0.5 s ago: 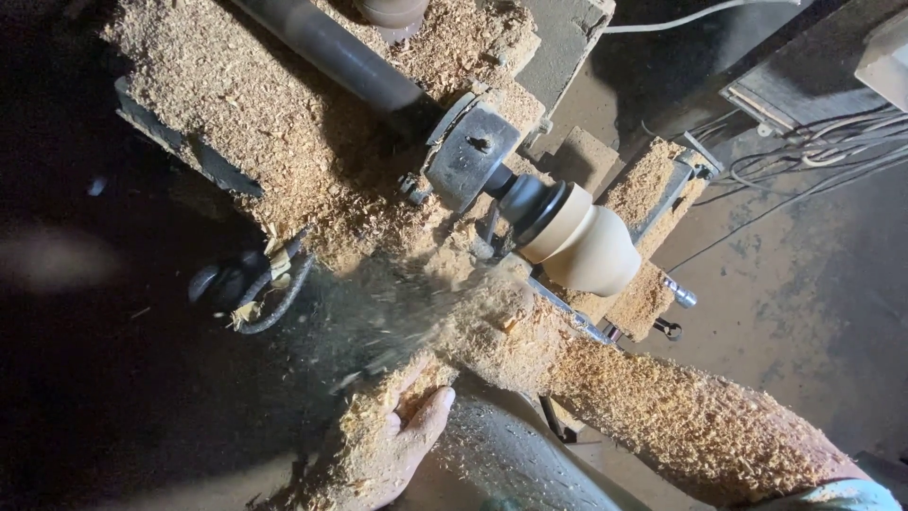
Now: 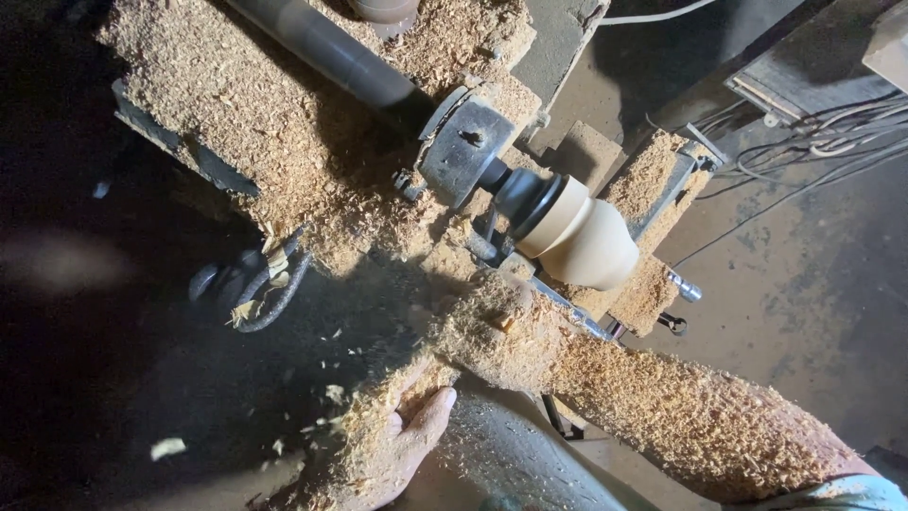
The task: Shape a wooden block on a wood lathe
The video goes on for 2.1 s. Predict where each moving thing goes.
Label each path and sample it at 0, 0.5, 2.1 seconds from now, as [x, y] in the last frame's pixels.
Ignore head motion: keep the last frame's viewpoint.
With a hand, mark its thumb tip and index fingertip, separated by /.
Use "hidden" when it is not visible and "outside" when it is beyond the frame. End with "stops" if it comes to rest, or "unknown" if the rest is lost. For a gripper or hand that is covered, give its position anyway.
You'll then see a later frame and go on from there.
wood turning chisel: [461, 341] [452, 336] [434, 320]
left hand: [411, 411]/[437, 387] [432, 392]/[438, 351] [409, 366]/[393, 323]
right hand: [458, 315]/[428, 306] [404, 306]/[410, 315] [465, 308]/[474, 283]

